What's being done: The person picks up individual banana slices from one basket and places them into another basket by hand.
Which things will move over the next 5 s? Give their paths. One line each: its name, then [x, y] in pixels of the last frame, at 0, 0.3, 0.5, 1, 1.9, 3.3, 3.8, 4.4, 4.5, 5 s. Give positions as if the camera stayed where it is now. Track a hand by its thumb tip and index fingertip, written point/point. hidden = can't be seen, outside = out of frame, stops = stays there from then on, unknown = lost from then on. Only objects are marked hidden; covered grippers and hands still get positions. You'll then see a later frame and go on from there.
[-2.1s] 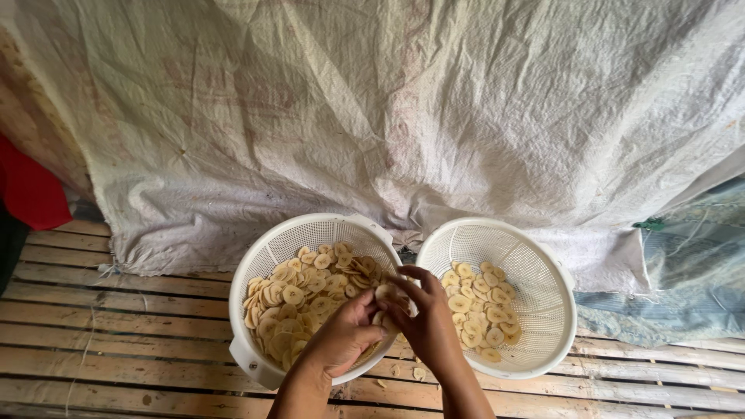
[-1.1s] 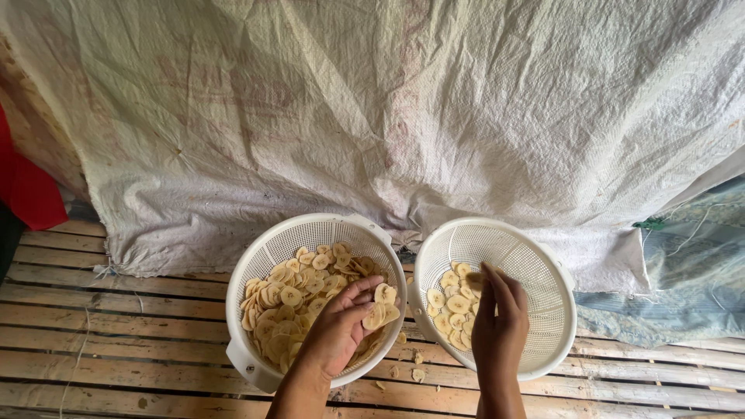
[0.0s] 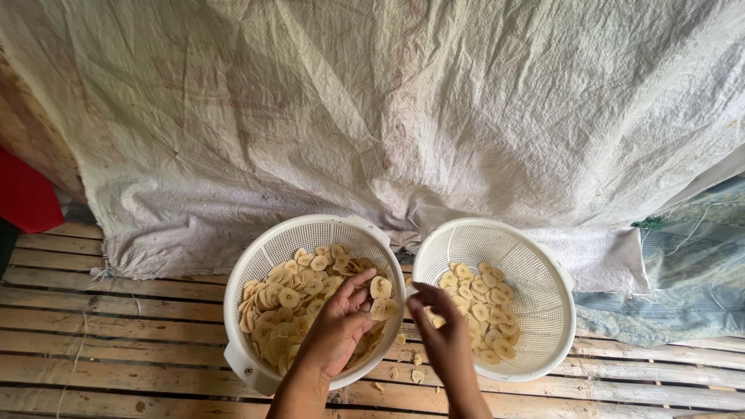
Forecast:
banana slice: [385, 310] [417, 293] hidden hidden hidden hidden hidden hidden hidden hidden
left hand: [370, 319]/[373, 272] [371, 317]/[374, 272] [372, 317]/[376, 272] [370, 313]/[375, 276] [366, 312]/[373, 276] [378, 305]/[373, 270] [387, 304]/[387, 271] [306, 293]/[290, 274] [310, 288]/[291, 267] [294, 283]/[292, 271]
right hand: [414, 303]/[413, 287] [428, 298]/[425, 286] [463, 287]/[464, 273] [410, 277]/[407, 268] [433, 278]/[438, 257] [429, 290]/[425, 275] [392, 308]/[389, 290] [512, 282]/[513, 271] [504, 282]/[504, 271] [474, 281]/[470, 273]

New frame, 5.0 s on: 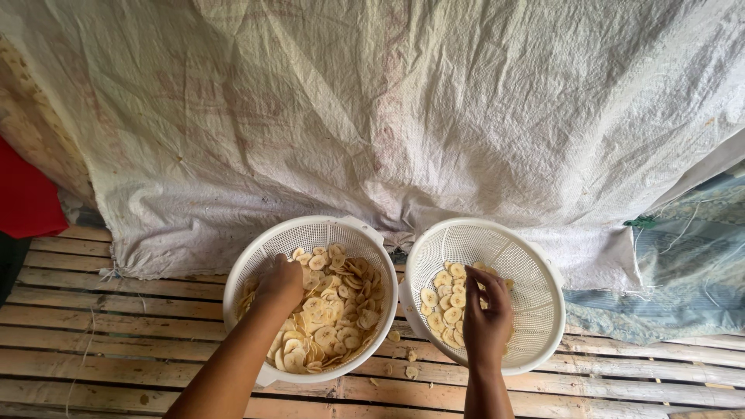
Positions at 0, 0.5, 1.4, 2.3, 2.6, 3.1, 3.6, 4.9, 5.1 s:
handful of banana slices: hidden [315, 260] [354, 284] [363, 294] [363, 297] [365, 302] [364, 305] [372, 307] [371, 304]
banana slice: hidden hidden hidden hidden hidden hidden hidden [379, 295] [449, 272]
left hand: [293, 286]/[292, 275] [307, 252]/[314, 241] [347, 280]/[359, 264] [353, 282]/[369, 274] [354, 286]/[368, 278] [357, 289]/[369, 282] [357, 291]/[371, 283] [369, 298]/[379, 280] [366, 296]/[377, 280]
right hand: [467, 282]/[463, 275] [414, 281]/[406, 268] [360, 291]/[359, 275] [406, 272]/[399, 265] [422, 280]/[425, 262] [388, 308]/[385, 286] [380, 309]/[375, 297] [390, 292]/[384, 289] [451, 271]/[446, 264]

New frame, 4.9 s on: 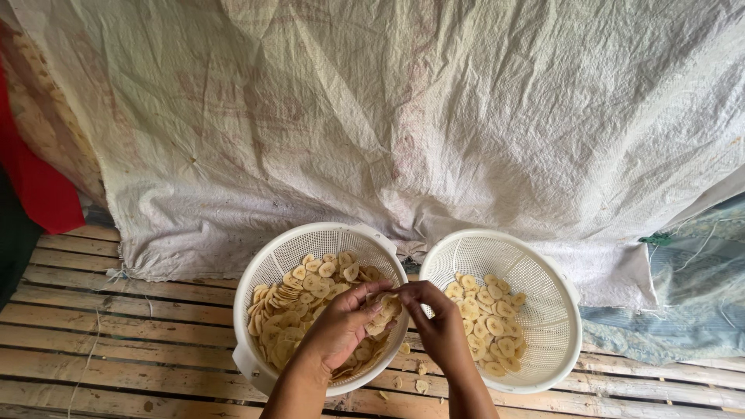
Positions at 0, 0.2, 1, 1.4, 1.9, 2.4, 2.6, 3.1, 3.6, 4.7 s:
banana slice: [390, 300] [461, 279] hidden hidden hidden hidden hidden hidden hidden hidden
banana slice: hidden hidden hidden [381, 295] [421, 289] hidden hidden hidden hidden hidden
banana slice: hidden hidden hidden hidden hidden hidden [378, 301] [423, 288] hidden hidden
left hand: [380, 303]/[391, 285] [378, 301]/[388, 285] [377, 299]/[383, 283] [369, 292]/[376, 284] [364, 289]/[374, 285] [369, 292]/[377, 284] [370, 291]/[376, 286] [369, 294]/[375, 288] [377, 301]/[379, 285] [373, 296]/[375, 290]
right hand: [402, 298]/[396, 294] [463, 279]/[458, 271] [465, 289]/[468, 273] [385, 312]/[388, 290] [433, 296]/[430, 294] [383, 308]/[389, 287] [385, 308]/[385, 286] [432, 293]/[429, 284] [394, 302]/[396, 288] [467, 279]/[464, 268]

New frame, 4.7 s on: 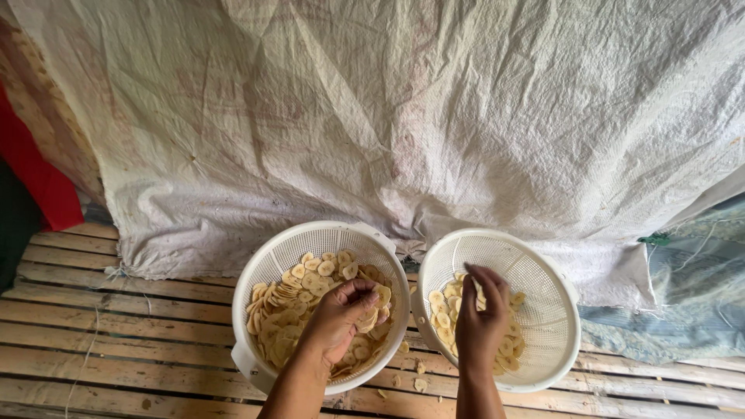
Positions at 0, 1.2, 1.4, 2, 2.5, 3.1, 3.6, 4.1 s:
banana slice: hidden hidden hidden [376, 301] [439, 282] hidden hidden hidden
banana slice: hidden hidden hidden hidden hidden [377, 299] [425, 284] hidden
left hand: [373, 296]/[375, 290] [355, 283]/[366, 279] [357, 285]/[367, 279] [363, 307]/[371, 271] [369, 311]/[375, 272] [372, 309]/[373, 269] [372, 307]/[378, 273] [367, 312]/[376, 272]
right hand: [467, 280]/[464, 269] [383, 304]/[383, 288] [391, 298]/[386, 294] [381, 322]/[377, 303] [444, 289]/[441, 278] [390, 304]/[386, 295] [437, 290]/[433, 279] [391, 319]/[381, 306]

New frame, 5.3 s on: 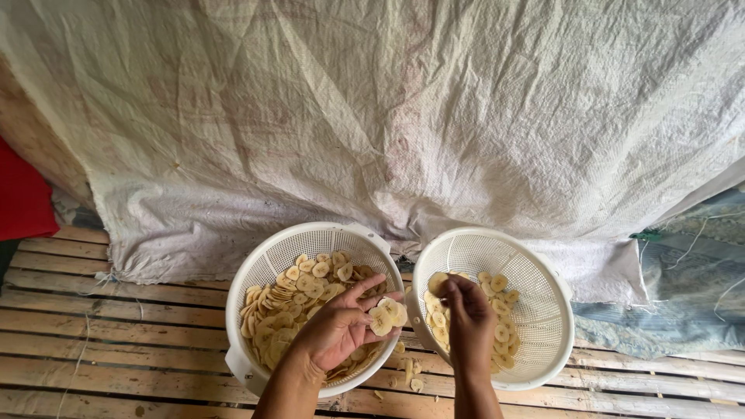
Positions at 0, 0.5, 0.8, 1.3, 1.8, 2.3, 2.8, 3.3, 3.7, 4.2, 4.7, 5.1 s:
handful of banana slices: [387, 315] [362, 293] [361, 295] [374, 298] [366, 297] hidden hidden hidden hidden hidden hidden hidden
banana slice: hidden hidden hidden hidden hidden [397, 289] [458, 275] hidden hidden hidden hidden hidden
left hand: [367, 316]/[380, 277] [348, 299]/[355, 268] [353, 304]/[357, 270] [368, 302]/[374, 275] [363, 291]/[367, 283] [384, 300]/[389, 295] [382, 303]/[385, 304] [376, 296]/[381, 287] [382, 299]/[383, 272] [378, 297]/[377, 272] [341, 273]/[352, 254] [271, 308]/[281, 297]
right hand: [451, 287]/[448, 279] [381, 410]/[376, 380] [370, 411]/[370, 398] [437, 295]/[441, 280] [423, 293]/[418, 285] [404, 293]/[402, 283] [466, 282]/[456, 272] [442, 286]/[437, 275] [386, 308]/[383, 296] [465, 286]/[463, 276] [428, 299]/[426, 285] [382, 312]/[376, 300]

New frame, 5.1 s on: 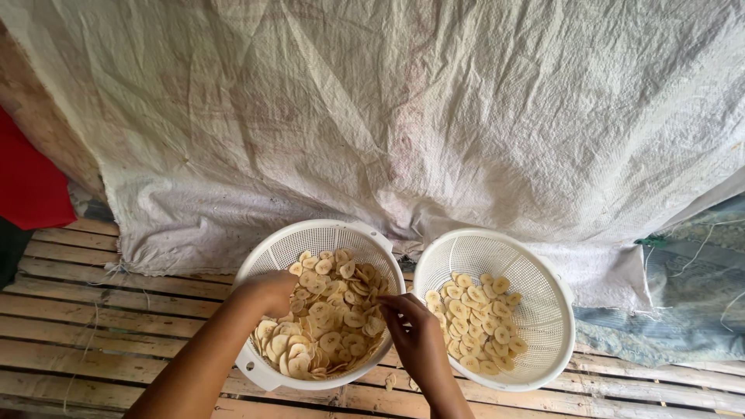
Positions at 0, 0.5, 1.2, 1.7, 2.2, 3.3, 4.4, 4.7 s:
handful of banana slices: hidden [306, 257] [387, 296] [389, 302] [385, 293] [383, 281] stops
left hand: [276, 306]/[287, 295] [310, 267]/[315, 250] [377, 287]/[394, 281] [391, 307]/[402, 301] [372, 294]/[388, 276] [372, 296]/[378, 266] [362, 291]/[375, 267] [369, 290]/[379, 270]
right hand: [386, 313]/[380, 300] [381, 313]/[375, 302] [415, 299]/[413, 291] [397, 300]/[396, 286] [444, 291]/[446, 276] [375, 310]/[385, 298] [383, 308]/[379, 290] [399, 300]/[395, 292]

